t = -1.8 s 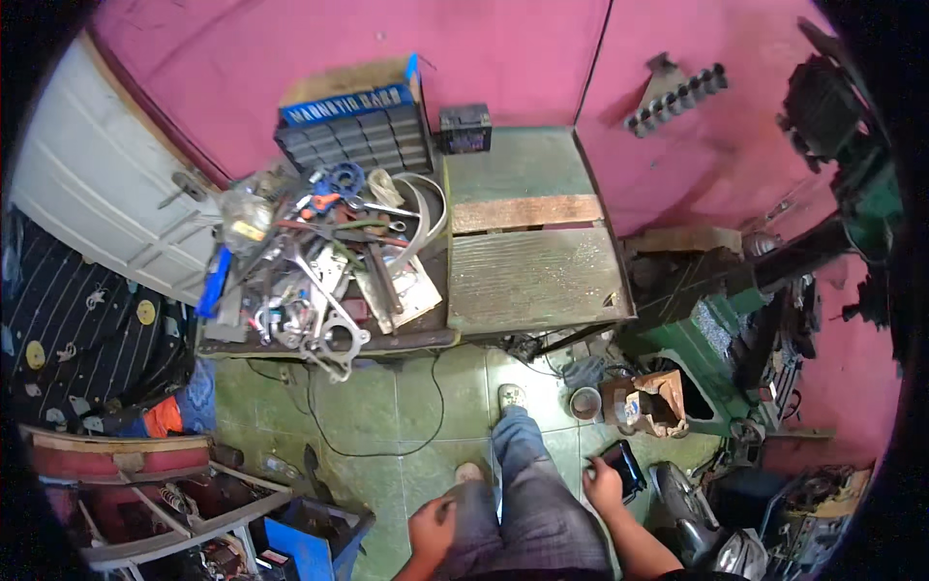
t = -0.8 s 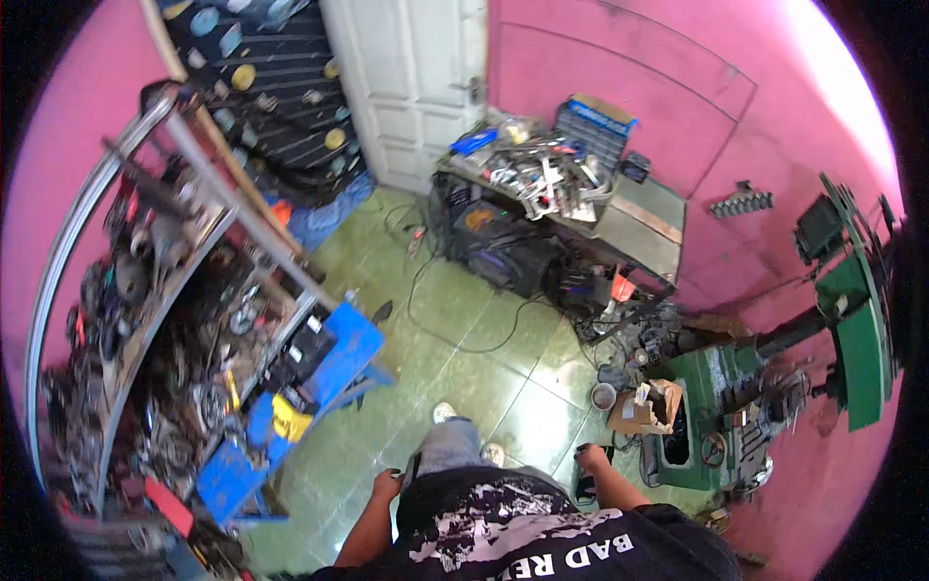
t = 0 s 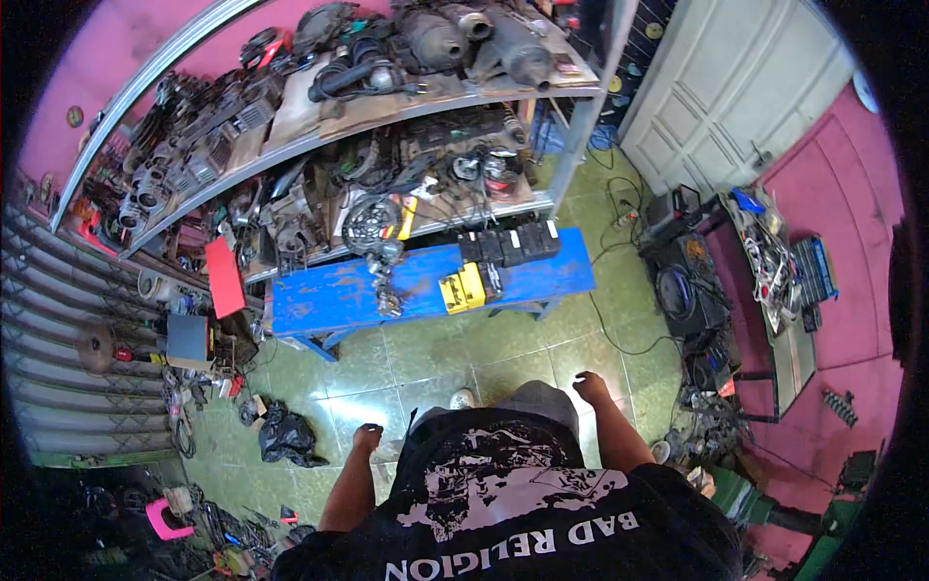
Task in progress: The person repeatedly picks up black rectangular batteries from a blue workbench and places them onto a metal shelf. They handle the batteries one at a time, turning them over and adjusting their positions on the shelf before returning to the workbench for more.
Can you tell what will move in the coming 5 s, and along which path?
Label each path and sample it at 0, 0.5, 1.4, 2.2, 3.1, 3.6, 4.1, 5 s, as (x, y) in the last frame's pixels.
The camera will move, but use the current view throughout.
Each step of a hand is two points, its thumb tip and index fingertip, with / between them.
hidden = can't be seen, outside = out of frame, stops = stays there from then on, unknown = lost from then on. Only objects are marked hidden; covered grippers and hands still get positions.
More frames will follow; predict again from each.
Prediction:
black battery with yellow label: (470, 247) (470, 247) (466, 255) (462, 255) (338, 207) (267, 150) (287, 133) (284, 121)
left hand: (384, 425)/(381, 425) (409, 335)/(402, 332) (451, 273)/(463, 244) (445, 255)/(453, 253) (322, 244)/(320, 214) (251, 175)/(239, 140) (268, 155)/(262, 124) (270, 145)/(260, 116)
right hand: (572, 384)/(577, 377) (532, 324)/(533, 315) (466, 279)/(490, 264) (457, 275)/(466, 265) (367, 244)/(351, 208) (294, 163)/(272, 127) (306, 148)/(291, 112) (304, 127)/(293, 97)

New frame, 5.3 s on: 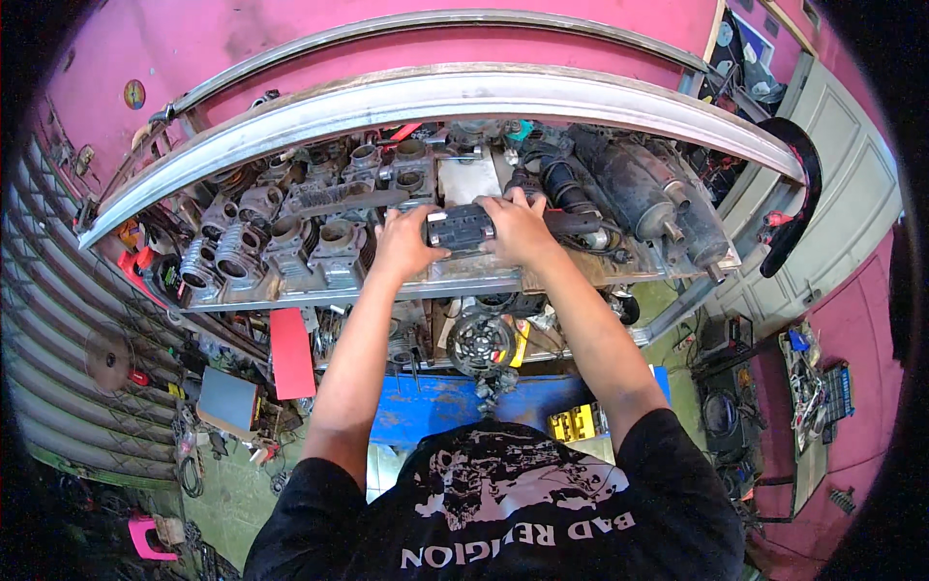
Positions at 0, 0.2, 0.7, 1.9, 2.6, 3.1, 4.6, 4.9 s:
small dark scouring pad: hidden hidden hidden (505, 238) (462, 255) (457, 241) hidden hidden
left hand: (442, 256)/(434, 211) (442, 247)/(429, 205) (447, 243)/(424, 212) (458, 260)/(436, 236) (441, 248)/(431, 240) (431, 234)/(432, 236) (424, 224)/(424, 230) (424, 229)/(423, 232)
right hand: (489, 246)/(482, 204) (505, 240)/(505, 211) (530, 265)/(538, 252) (502, 241)/(505, 231) (463, 263)/(462, 253) (461, 252)/(455, 242) (478, 240)/(477, 229) (433, 241)/(431, 231)

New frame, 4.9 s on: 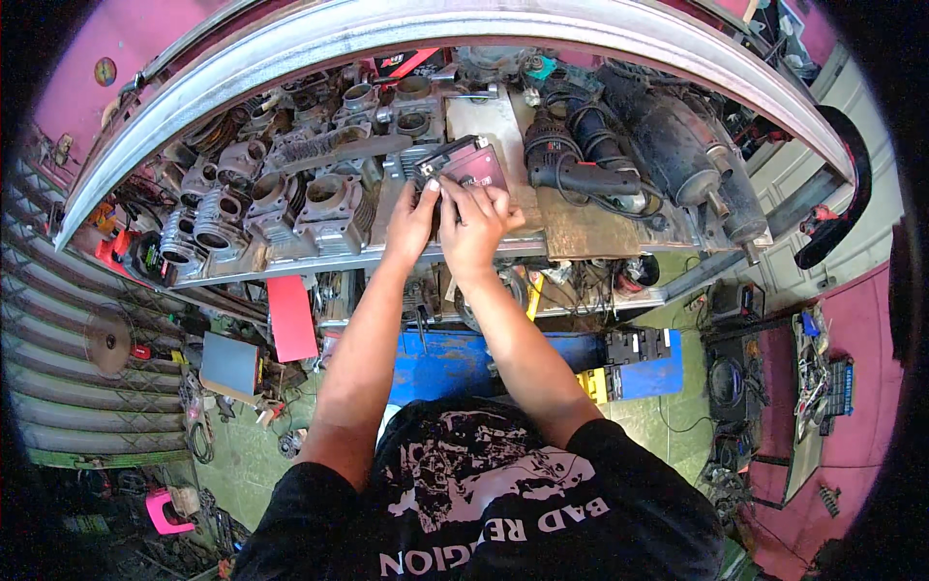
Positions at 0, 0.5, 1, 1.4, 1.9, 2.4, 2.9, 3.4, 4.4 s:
black battery with yellow label: (466, 173) (466, 181) (464, 190) (454, 189) (487, 200) (457, 169) (457, 169) (460, 168) (471, 210)
small dark scouring pad: hidden (480, 221) hidden hidden hidden (473, 158) (500, 190) (477, 209) hidden
left hand: (433, 180)/(432, 181) (432, 177)/(428, 180) (431, 194)/(427, 176) (409, 185)/(421, 181) (476, 243)/(469, 189) (467, 216)/(425, 141) (465, 216)/(423, 140) (459, 218)/(423, 141) (460, 258)/(449, 186)
right hand: (445, 195)/(443, 184) (486, 231)/(479, 221) (510, 192)/(509, 166) (461, 216)/(500, 172) (479, 224)/(537, 190) (479, 177)/(473, 151) (500, 200)/(490, 187) (485, 210)/(470, 201) (532, 231)/(540, 189)

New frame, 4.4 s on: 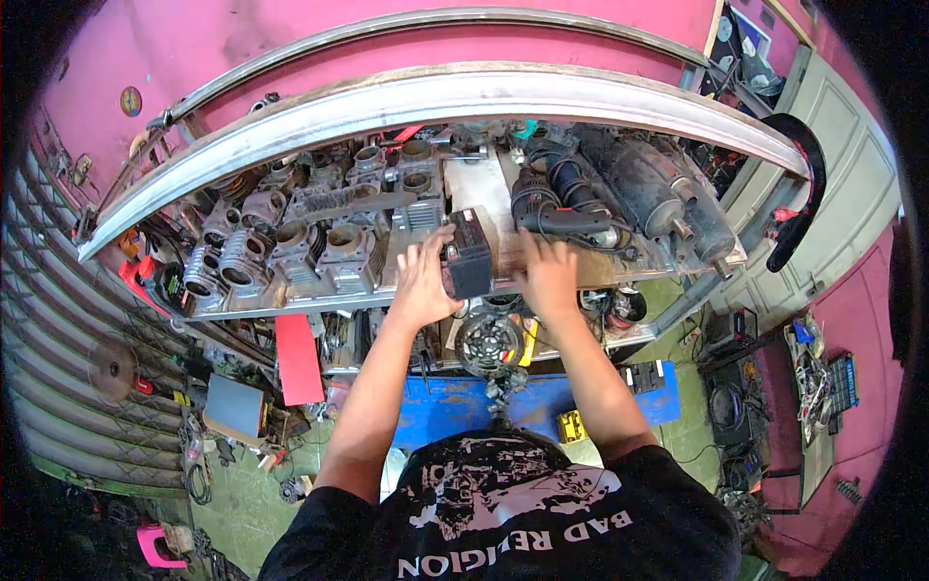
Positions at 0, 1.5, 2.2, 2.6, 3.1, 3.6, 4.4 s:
black battery with yellow label: (467, 254) (456, 245) (446, 242) stops
small dark scouring pad: hidden (541, 254) (463, 226) (473, 246) (434, 275) (445, 254) (478, 243)
left hand: (459, 298)/(448, 234) (445, 285)/(424, 224) (446, 281)/(419, 218) (447, 282)/(418, 218) (446, 277)/(415, 218) (446, 275)/(408, 221) (439, 282)/(414, 220)
right hand: (521, 272)/(525, 234) (545, 265)/(544, 248) (472, 246)/(466, 227) (475, 271)/(474, 246) (449, 291)/(448, 264) (453, 268)/(459, 240) (481, 255)/(485, 248)

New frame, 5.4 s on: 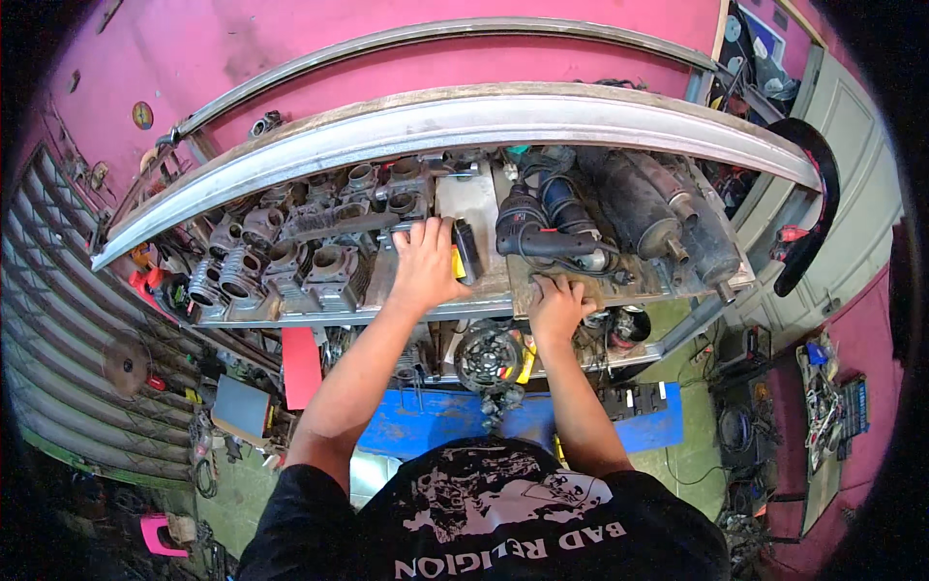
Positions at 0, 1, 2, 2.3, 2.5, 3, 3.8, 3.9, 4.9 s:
small dark scouring pad: hidden hidden (483, 332) (487, 305) (480, 261) (474, 264) (466, 269) (461, 254) (558, 287)
left hand: (467, 287)/(446, 219) (451, 298)/(428, 233) (445, 294)/(431, 224) (465, 296)/(443, 230) (469, 268)/(457, 226) (469, 284)/(434, 209) (468, 279)/(439, 213) (469, 280)/(439, 212) (474, 286)/(442, 221)
right hand: (539, 291)/(540, 278) (469, 284)/(454, 268) (488, 347)/(482, 333) (491, 317)/(490, 303) (485, 276)/(484, 260) (483, 238)/(479, 227) (474, 276)/(460, 266) (473, 266)/(459, 255) (552, 290)/(555, 279)

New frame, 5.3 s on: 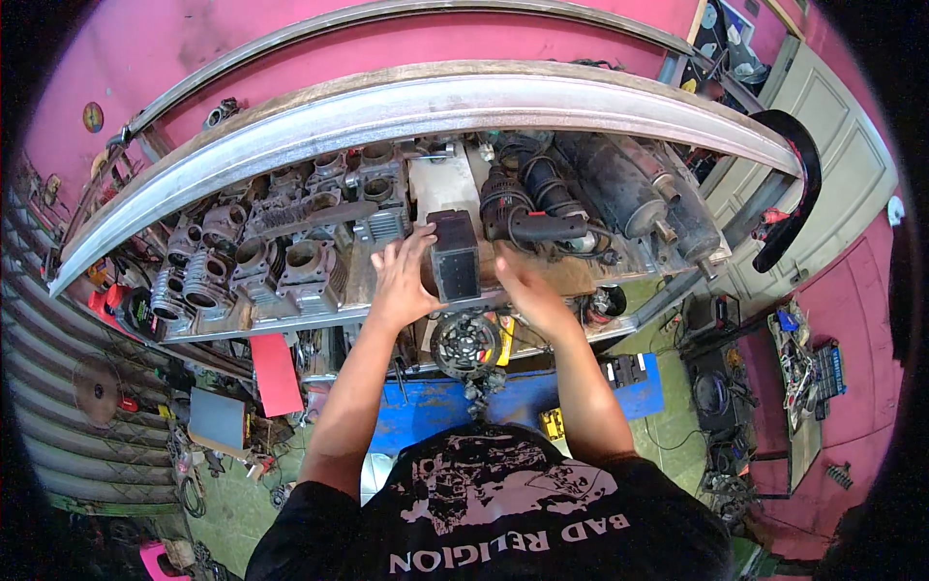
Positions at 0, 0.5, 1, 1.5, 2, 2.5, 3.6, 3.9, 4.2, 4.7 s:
black battery with yellow label: (454, 256) (452, 268) (454, 352) (456, 249) (451, 250) (455, 240) (456, 241) (461, 237) (459, 247) (456, 249)
left hand: (447, 303)/(428, 235) (440, 312)/(407, 289) (464, 388)/(443, 323) (454, 292)/(430, 210) (453, 285)/(428, 211) (459, 278)/(431, 203) (460, 280)/(435, 204) stops
right hand: (491, 266)/(499, 256) (462, 274)/(472, 257) (469, 406)/(483, 315) (482, 267)/(473, 202) (532, 267)/(540, 246) (545, 251)/(548, 253) (465, 244)/(456, 229) (468, 262)/(458, 249) (480, 259)/(469, 242) (476, 253)/(465, 241)

